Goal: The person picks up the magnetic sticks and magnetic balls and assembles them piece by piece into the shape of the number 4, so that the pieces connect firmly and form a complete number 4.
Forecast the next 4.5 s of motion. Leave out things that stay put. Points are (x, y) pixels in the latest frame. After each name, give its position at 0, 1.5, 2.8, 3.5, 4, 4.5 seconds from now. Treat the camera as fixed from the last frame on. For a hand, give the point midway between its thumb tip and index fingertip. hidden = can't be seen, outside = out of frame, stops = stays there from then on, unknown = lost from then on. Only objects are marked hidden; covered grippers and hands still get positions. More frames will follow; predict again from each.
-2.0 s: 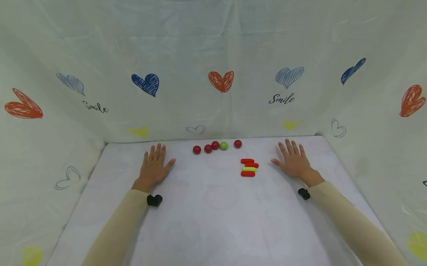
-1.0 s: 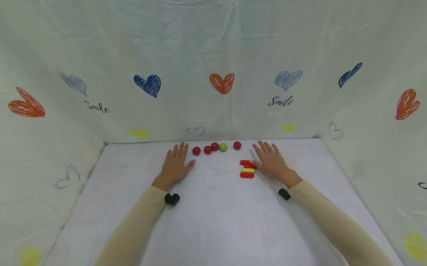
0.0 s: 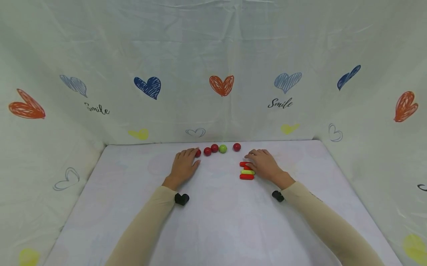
red magnetic ball: (198, 153) (201, 167) (203, 171) (201, 171) stops
red magnetic stick: (246, 164) (223, 166) (212, 170) stops
red magnetic ball: (237, 147) (237, 147) (237, 147) (235, 148) (235, 151) (231, 158)
left hand: (196, 155) (200, 168) (202, 173) (201, 172) stops
right hand: (245, 163) (221, 167) (212, 166) (231, 149) (233, 152) (229, 161)

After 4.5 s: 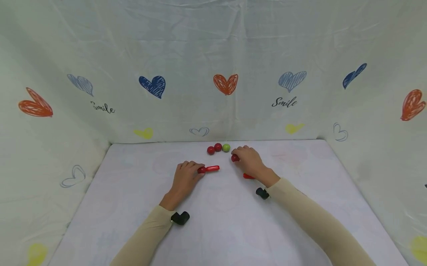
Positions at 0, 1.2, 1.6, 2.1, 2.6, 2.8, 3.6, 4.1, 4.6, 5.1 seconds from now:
red magnetic stick: (213, 168) (214, 169) (211, 171) (210, 173) (207, 175) (206, 175) (201, 176) stops
red magnetic ball: (235, 157) (225, 168) (221, 171) (220, 175) (217, 179) (213, 182) (200, 187) stops
left hand: (201, 171) (203, 173) (199, 172) (198, 172) (197, 170) (198, 169) (198, 167) (198, 176) (199, 186) (200, 188)
right hand: (232, 160) (221, 170) (218, 173) (215, 177) (213, 182) (211, 184) (202, 191) (213, 184) (239, 171) (253, 167)

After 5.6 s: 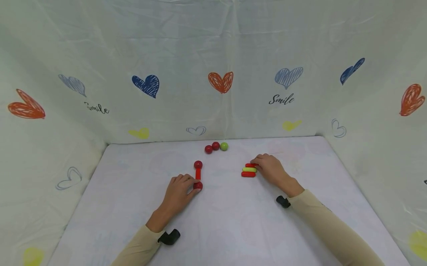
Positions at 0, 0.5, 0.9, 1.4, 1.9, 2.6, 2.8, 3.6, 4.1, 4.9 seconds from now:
red magnetic stick: (252, 165) (253, 163) (246, 165) (225, 182) (214, 184) (209, 186) stops
right hand: (253, 167) (254, 166) (248, 167) (226, 183) (213, 187) (209, 188) (209, 188) (225, 169) (228, 156) (222, 152)

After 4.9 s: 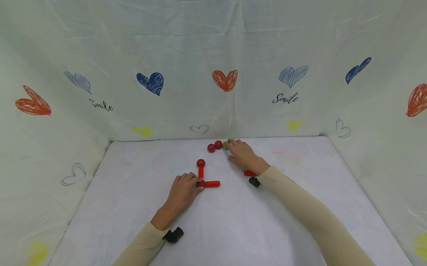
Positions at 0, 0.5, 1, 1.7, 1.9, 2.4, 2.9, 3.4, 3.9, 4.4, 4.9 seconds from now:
green magnetic ball: (226, 146) (227, 148) (228, 158) (226, 176) (226, 179) stops
right hand: (224, 151) (226, 150) (226, 158) (223, 180) (223, 182) (220, 185) (220, 185) (221, 183) (229, 176) (246, 168) (249, 167)

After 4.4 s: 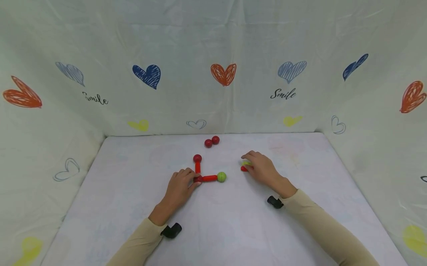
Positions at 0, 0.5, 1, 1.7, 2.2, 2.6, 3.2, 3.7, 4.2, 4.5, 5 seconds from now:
yellow-green magnetic stick: (246, 164) (247, 162) (246, 160) (229, 160) (222, 163) (220, 165) stops
right hand: (243, 163) (246, 163) (243, 163) (225, 159) (219, 161) (217, 163) (217, 165) (217, 165) (220, 160) (220, 155) (221, 142)

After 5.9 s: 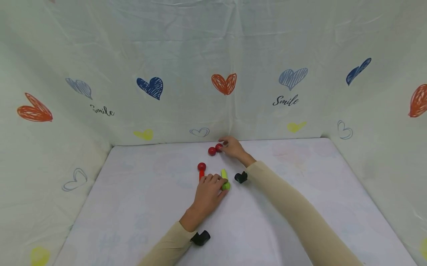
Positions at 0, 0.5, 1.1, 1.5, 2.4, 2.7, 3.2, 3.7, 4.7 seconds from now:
red magnetic ball: (219, 148) (219, 149) (221, 158) (222, 164) stops
red magnetic stick: (252, 177) (252, 177) (252, 177) (252, 177) hidden hidden (252, 179) (252, 181) (233, 203)
right hand: (217, 145) (216, 148) (218, 158) (219, 163) (223, 165) (234, 167) (246, 176) (246, 181) (229, 198)

